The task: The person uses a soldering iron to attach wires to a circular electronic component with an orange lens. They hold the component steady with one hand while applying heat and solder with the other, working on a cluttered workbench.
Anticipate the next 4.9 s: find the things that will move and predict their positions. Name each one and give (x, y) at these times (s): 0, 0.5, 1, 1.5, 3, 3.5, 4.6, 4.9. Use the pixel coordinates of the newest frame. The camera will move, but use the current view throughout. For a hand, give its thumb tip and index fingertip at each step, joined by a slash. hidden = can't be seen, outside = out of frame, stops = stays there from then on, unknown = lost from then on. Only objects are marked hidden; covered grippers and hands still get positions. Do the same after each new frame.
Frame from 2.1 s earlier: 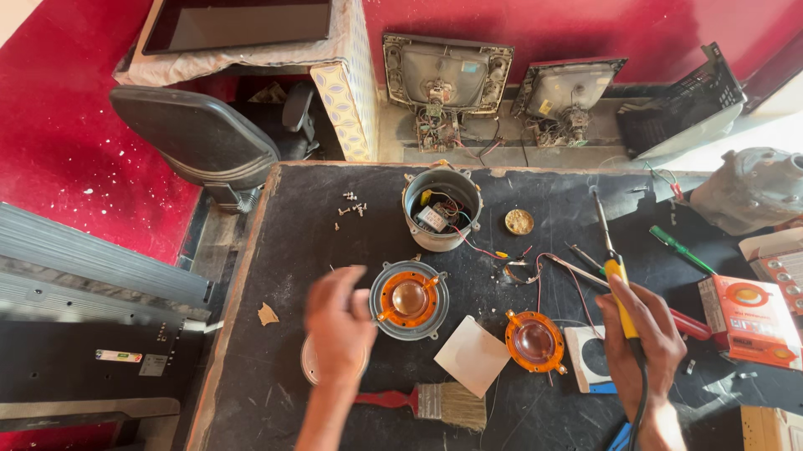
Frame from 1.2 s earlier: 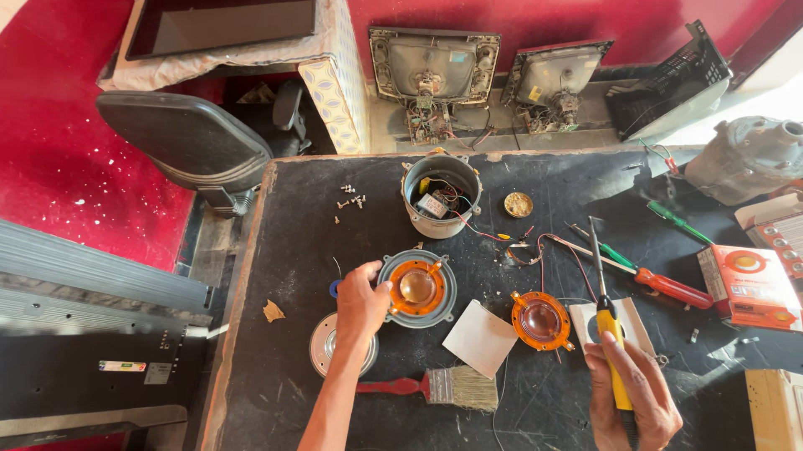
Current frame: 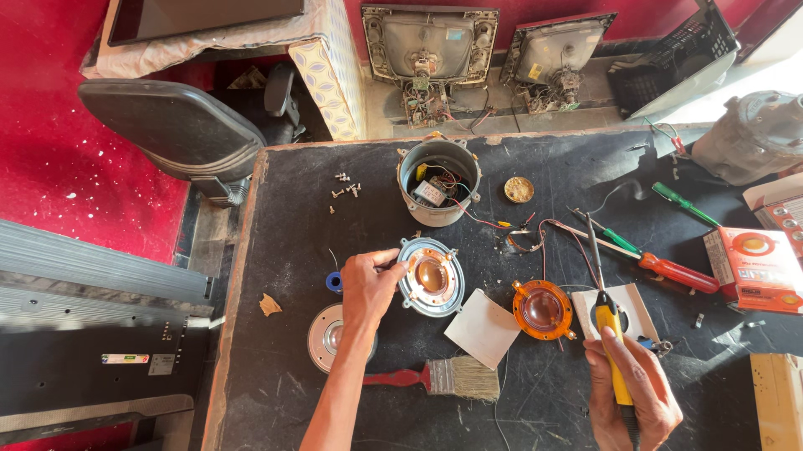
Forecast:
yellow soldering iron: (605, 309) (600, 309) (597, 310) (597, 311) (629, 325) (620, 322) (617, 321) (614, 321)
left hand: (405, 263)/(397, 249) (399, 265)/(391, 250) (394, 271)/(389, 254) (393, 271)/(388, 254) (506, 235)/(510, 227) (476, 223)/(484, 215) (430, 255)/(411, 220) (417, 257)/(407, 243)
right hand: (593, 353)/(606, 327) (588, 352)/(602, 328) (583, 351)/(597, 327) (584, 354)/(597, 330) (611, 369)/(628, 343) (603, 366)/(620, 341) (602, 360)/(620, 338) (599, 361)/(615, 337)

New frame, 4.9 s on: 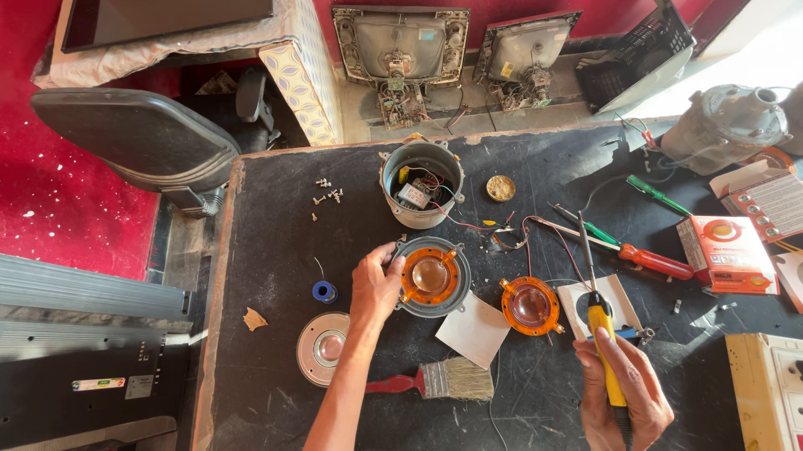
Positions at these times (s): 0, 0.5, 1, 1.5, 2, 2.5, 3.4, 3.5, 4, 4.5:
yellow soldering iron: (597, 311) (599, 309) (599, 310) (598, 310) (602, 311) (602, 309) (617, 321) (613, 321) (552, 297) (487, 273)
thin red lead wire: (462, 224) (462, 224) (462, 224) (462, 224) (462, 224) (462, 224) (437, 212) (431, 217) (402, 227) (406, 224)
left hand: (402, 258)/(392, 244) (416, 262)/(407, 242) (417, 259)/(408, 241) (404, 259)/(394, 243) (416, 258)/(404, 240) (406, 256)/(392, 234) (456, 250)/(465, 242) (434, 262)/(448, 253) (396, 271)/(402, 265) (406, 262)/(412, 253)
right hand: (585, 351)/(599, 326) (586, 348)/(602, 325) (586, 350)/(604, 327) (585, 350)/(602, 327) (589, 350)/(606, 328) (589, 347)/(607, 326) (601, 360)/(622, 339) (597, 360)/(617, 339) (531, 340)/(532, 323) (446, 322)/(465, 296)

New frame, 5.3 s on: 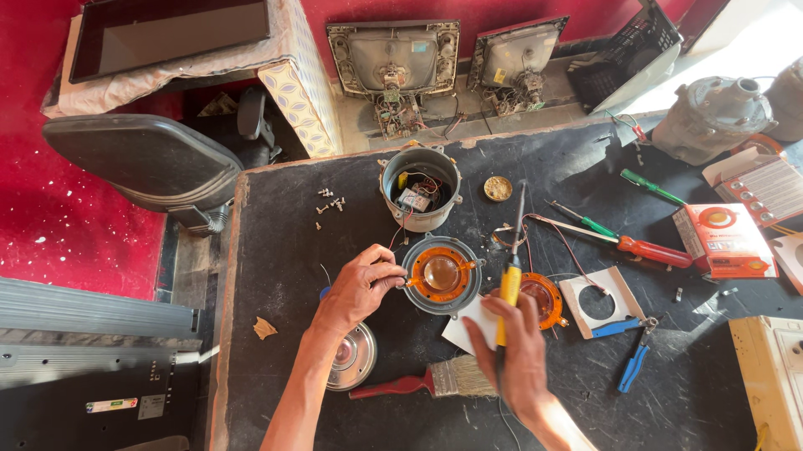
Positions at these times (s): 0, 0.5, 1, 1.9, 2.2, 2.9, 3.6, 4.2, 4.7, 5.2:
yellow soldering iron: (512, 273) (525, 314) (503, 313) (490, 311) (486, 311) (485, 309) (486, 304) (487, 303) (486, 301) (485, 297)
right hand: (469, 319)/(489, 296) (560, 340)/(545, 314) (548, 315)/(515, 310) (533, 311)/(499, 308) (528, 310)/(496, 308) (526, 308)/(494, 305) (523, 303)/(496, 299) (525, 302)/(497, 299) (523, 299)/(496, 297) (523, 293)/(495, 292)

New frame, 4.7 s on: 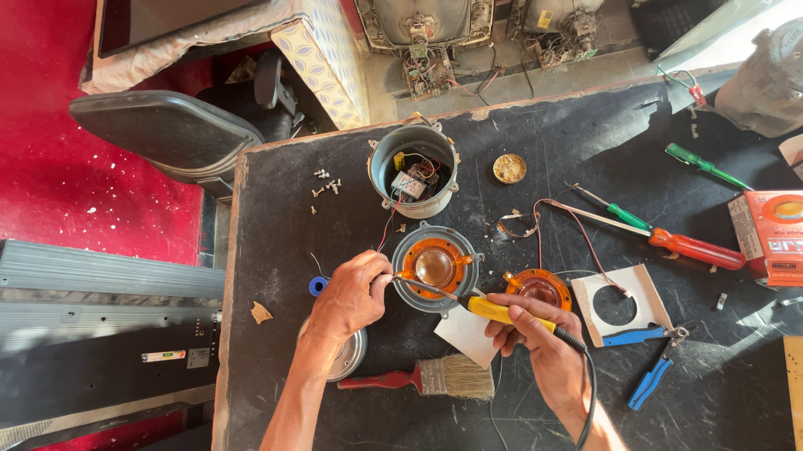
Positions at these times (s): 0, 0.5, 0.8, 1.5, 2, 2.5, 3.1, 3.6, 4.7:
right hand: (517, 306)/(490, 299) (520, 298)/(491, 293) stops

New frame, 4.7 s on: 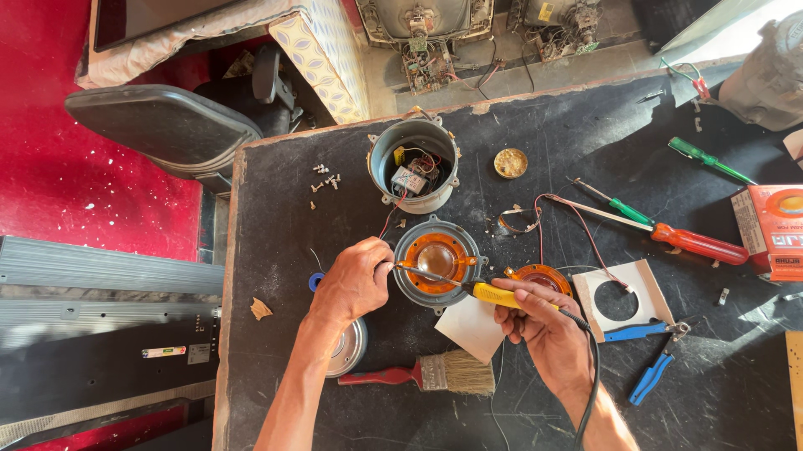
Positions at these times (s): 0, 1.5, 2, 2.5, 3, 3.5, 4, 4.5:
yellow soldering iron: (482, 291) (482, 290) (482, 290) (482, 289) (491, 289) (496, 287) (498, 287) (508, 288)
left hand: (387, 263)/(388, 263) (388, 263)/(388, 262) (388, 262)/(389, 261) (388, 262)/(389, 261) (388, 262)/(389, 261) (387, 262)/(389, 260) (387, 262)/(389, 259) (388, 274)/(392, 236)
right hand: (523, 292)/(495, 283) (525, 288)/(494, 284) (525, 289)/(495, 285) (525, 288)/(495, 284) (534, 289)/(503, 283) (541, 289)/(511, 282) (544, 289)/(515, 281) (555, 293)/(523, 281)

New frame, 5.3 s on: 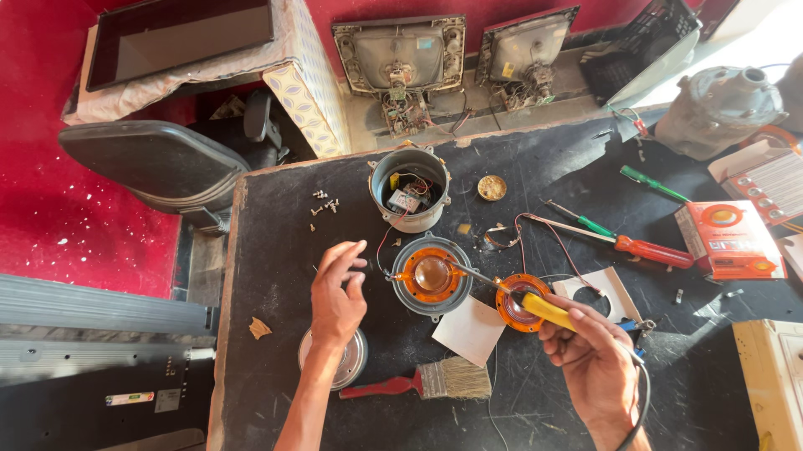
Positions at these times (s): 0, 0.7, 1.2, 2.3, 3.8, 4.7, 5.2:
yellow soldering iron: (529, 303) (598, 327) (591, 338) (582, 333) (583, 336) (520, 343) (498, 349)
left hand: (360, 275)/(361, 236) (445, 250)/(460, 235) (448, 265)/(460, 255) (441, 320)/(426, 236) (455, 254)/(459, 251) (456, 254)/(462, 255) (346, 253)/(343, 225)
right hand: (582, 313)/(550, 301) (658, 355)/(622, 331) (651, 366)/(617, 340) (641, 361)/(607, 335) (641, 366)/(608, 339) (544, 368)/(538, 343) (531, 378)/(521, 351)

